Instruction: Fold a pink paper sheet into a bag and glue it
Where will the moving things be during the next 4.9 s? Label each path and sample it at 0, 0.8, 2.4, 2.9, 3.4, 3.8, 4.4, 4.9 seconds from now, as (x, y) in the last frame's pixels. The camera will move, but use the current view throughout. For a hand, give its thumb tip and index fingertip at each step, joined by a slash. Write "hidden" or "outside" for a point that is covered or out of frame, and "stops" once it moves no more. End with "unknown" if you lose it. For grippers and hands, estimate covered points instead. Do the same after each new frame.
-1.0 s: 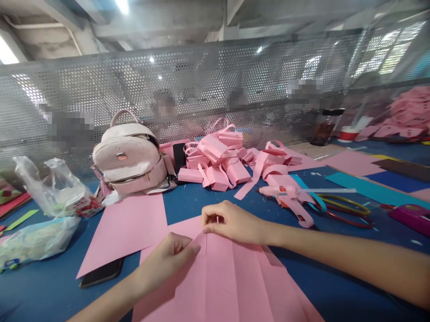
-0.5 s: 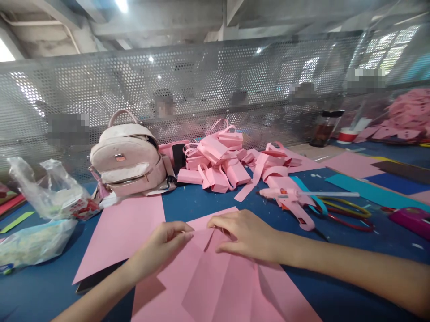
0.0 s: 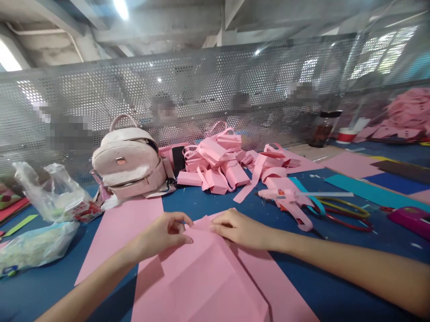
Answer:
creased pink paper sheet: (205, 277) (180, 271) (194, 232) (197, 237) (200, 231) (195, 230) (202, 233) (204, 238)
left hand: (193, 239)/(191, 231) (209, 216)/(209, 226) unknown
right hand: (206, 226)/(229, 240) (214, 262)/(213, 245) (223, 254)/(216, 246) (246, 244)/(233, 245) (233, 235)/(241, 241) (227, 234)/(212, 203) (224, 223)/(208, 197) (212, 273)/(212, 269)

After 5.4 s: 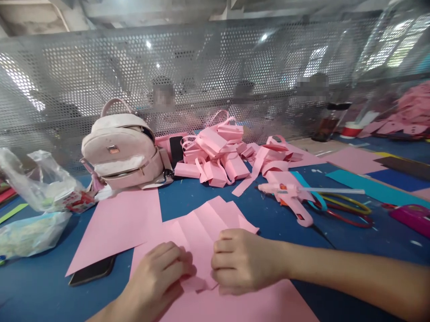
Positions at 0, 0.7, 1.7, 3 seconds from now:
creased pink paper sheet: (205, 240) (204, 232) (199, 240) (194, 236)
left hand: (193, 272)/(197, 272) (187, 257)/(194, 253) (190, 277)/(194, 273) (185, 262)/(181, 278)
right hand: (214, 286)/(219, 274) (211, 281)/(216, 273) (205, 272)/(211, 276) (207, 252)/(214, 263)

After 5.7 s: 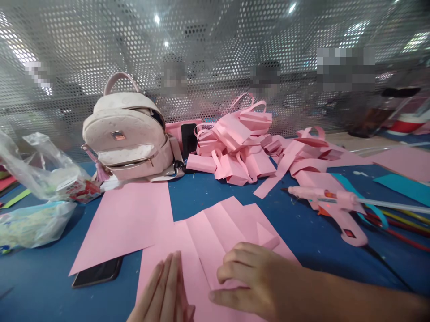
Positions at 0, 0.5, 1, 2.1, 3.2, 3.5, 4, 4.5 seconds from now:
creased pink paper sheet: (212, 250) (211, 248) (211, 247) (211, 249) (224, 259) (222, 271) (217, 262) (211, 249)
right hand: (233, 296)/(211, 299) (239, 293)/(217, 293) (239, 291)/(218, 293) (234, 295)/(213, 292) (265, 250)/(250, 259) (278, 289)/(267, 294) (266, 297)/(254, 290) (246, 274)/(249, 276)

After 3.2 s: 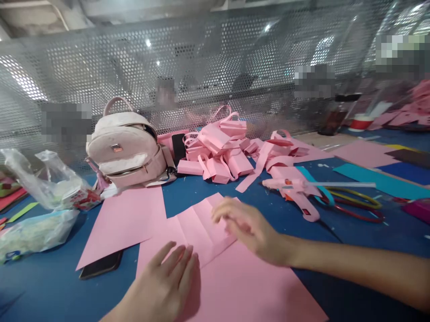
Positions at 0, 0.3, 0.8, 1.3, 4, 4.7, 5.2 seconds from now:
left hand: (189, 269)/(199, 257) (168, 275)/(182, 264) (189, 298)/(206, 275) (213, 276)/(222, 263) (216, 284)/(220, 252) (210, 280)/(216, 258) (205, 269)/(216, 257)
right hand: (228, 220)/(217, 227) (236, 244)/(230, 250) (234, 259)/(228, 258) (222, 246)/(226, 249) (230, 234)/(208, 230) (233, 255)/(231, 264) (239, 223)/(245, 234)

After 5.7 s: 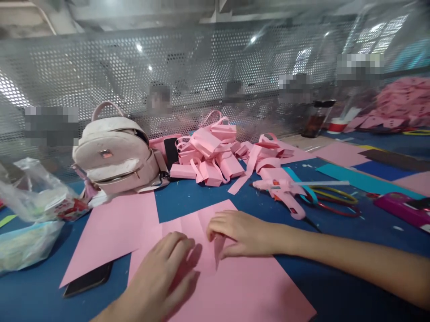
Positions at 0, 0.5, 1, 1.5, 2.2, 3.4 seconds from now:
creased pink paper sheet: (195, 237) (182, 252) (183, 257) (190, 266) (195, 261) (155, 313)
left hand: (193, 269)/(198, 250) (149, 292)/(162, 269) outside/(165, 307) (158, 297)/(157, 294) (178, 291)/(190, 213) (57, 290)/(66, 285)
right hand: (216, 255)/(213, 244) (220, 263)/(226, 262) (237, 294)/(225, 289) (230, 282)/(224, 277) (231, 283)/(220, 266) (208, 236)/(193, 200)

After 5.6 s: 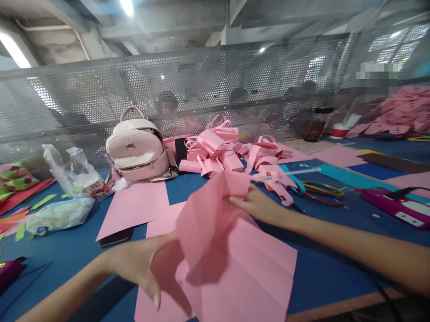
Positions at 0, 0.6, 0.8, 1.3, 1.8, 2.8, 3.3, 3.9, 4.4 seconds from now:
creased pink paper sheet: (225, 246) (205, 227) (206, 223) (187, 231) (193, 257) (197, 261) (196, 272) (198, 259) (194, 253)
right hand: (225, 199)/(224, 204) (217, 204)/(216, 195) (217, 201)/(216, 194) (222, 186)/(219, 163) (205, 254)/(192, 237) (195, 253)/(190, 222) (218, 241)/(212, 206) (235, 288)/(206, 252) (223, 246)/(218, 255)

